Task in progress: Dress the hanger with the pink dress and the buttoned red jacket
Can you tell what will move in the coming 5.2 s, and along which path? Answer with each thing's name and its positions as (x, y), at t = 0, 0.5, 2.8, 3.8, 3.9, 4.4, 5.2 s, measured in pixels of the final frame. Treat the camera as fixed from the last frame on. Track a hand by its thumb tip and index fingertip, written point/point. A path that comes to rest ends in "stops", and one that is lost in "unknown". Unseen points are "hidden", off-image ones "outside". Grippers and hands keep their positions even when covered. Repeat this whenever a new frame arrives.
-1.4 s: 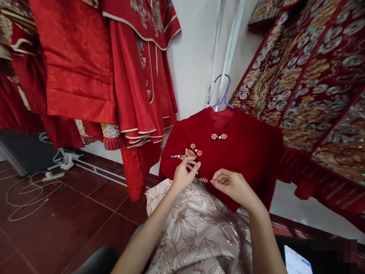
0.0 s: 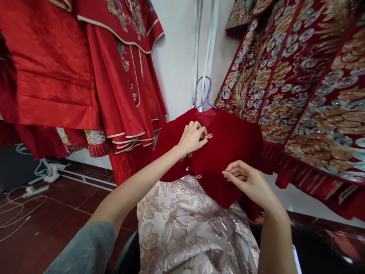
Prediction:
red velvet jacket: (212, 154) (213, 151) (167, 159) stops
pink floral dress: (193, 227) (193, 227) (195, 207) (194, 212) (194, 210) (196, 213) (195, 207)
left hand: (207, 138)/(206, 135) (208, 137)/(208, 137) (173, 126)/(168, 130) (188, 139)/(193, 134) (186, 138)/(189, 133) (178, 143)/(182, 140) (185, 148)/(191, 146)
right hand: (224, 173)/(227, 171) (223, 170)/(225, 172) (240, 125)/(246, 123) unknown

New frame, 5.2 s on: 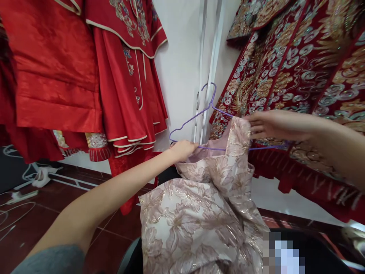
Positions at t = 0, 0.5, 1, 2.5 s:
left hand: (190, 152)/(195, 150) (184, 151)/(192, 141) (167, 139)/(161, 127) (186, 124)/(178, 127)
right hand: (246, 119)/(241, 129) (247, 133)/(248, 134) (251, 126)/(252, 127) (245, 127)/(244, 130)

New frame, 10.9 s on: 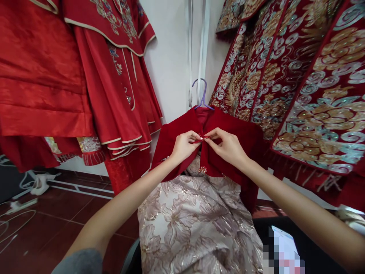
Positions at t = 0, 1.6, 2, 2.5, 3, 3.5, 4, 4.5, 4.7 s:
left hand: (201, 143)/(201, 140) (208, 141)/(208, 142) (209, 140)/(211, 141) (203, 138)/(208, 141) unknown
right hand: (208, 140)/(206, 138) (211, 140)/(212, 126) (210, 144)/(216, 127) (234, 160)/(232, 152) (197, 176)/(202, 156) (207, 168)/(204, 164) (203, 168)/(197, 158) (187, 157)/(187, 152) (188, 153)/(187, 152)

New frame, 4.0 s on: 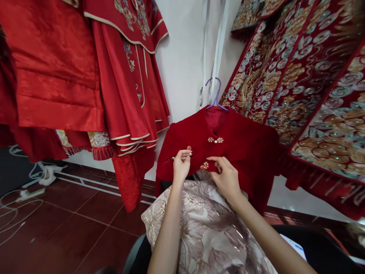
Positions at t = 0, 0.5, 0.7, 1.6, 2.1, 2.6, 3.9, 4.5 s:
left hand: (189, 156)/(190, 152) (190, 154)/(192, 150) (190, 153)/(193, 150) (194, 154)/(194, 149) (193, 154)/(193, 152) (208, 166)/(205, 167) (243, 206)/(234, 183) (232, 218)/(230, 187)
right hand: (213, 168)/(207, 158) (196, 157)/(196, 151) (198, 153)/(197, 152) (197, 152)/(197, 153) (197, 152)/(196, 152) (237, 171)/(238, 167) (227, 178)/(222, 177) (222, 181)/(226, 179)

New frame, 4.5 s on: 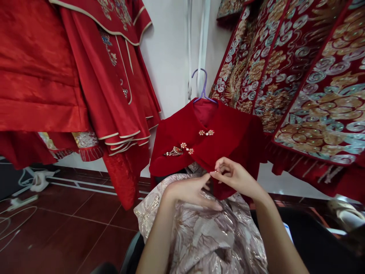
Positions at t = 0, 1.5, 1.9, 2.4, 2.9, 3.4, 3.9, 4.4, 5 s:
left hand: (220, 207)/(219, 178) (187, 177)/(188, 170) (190, 175)/(190, 170) (191, 175)/(189, 171) (192, 174)/(190, 171) (192, 173)/(191, 171) (192, 173)/(192, 171) (192, 170)/(188, 165) (196, 178)/(193, 173)
right hand: (211, 173)/(215, 171) (200, 171)/(197, 168) (195, 171)/(191, 168) (195, 172)/(191, 170) (195, 171)/(192, 169) (195, 170)/(192, 168) (196, 170)/(194, 168) (204, 171)/(202, 167) (205, 169)/(203, 167)

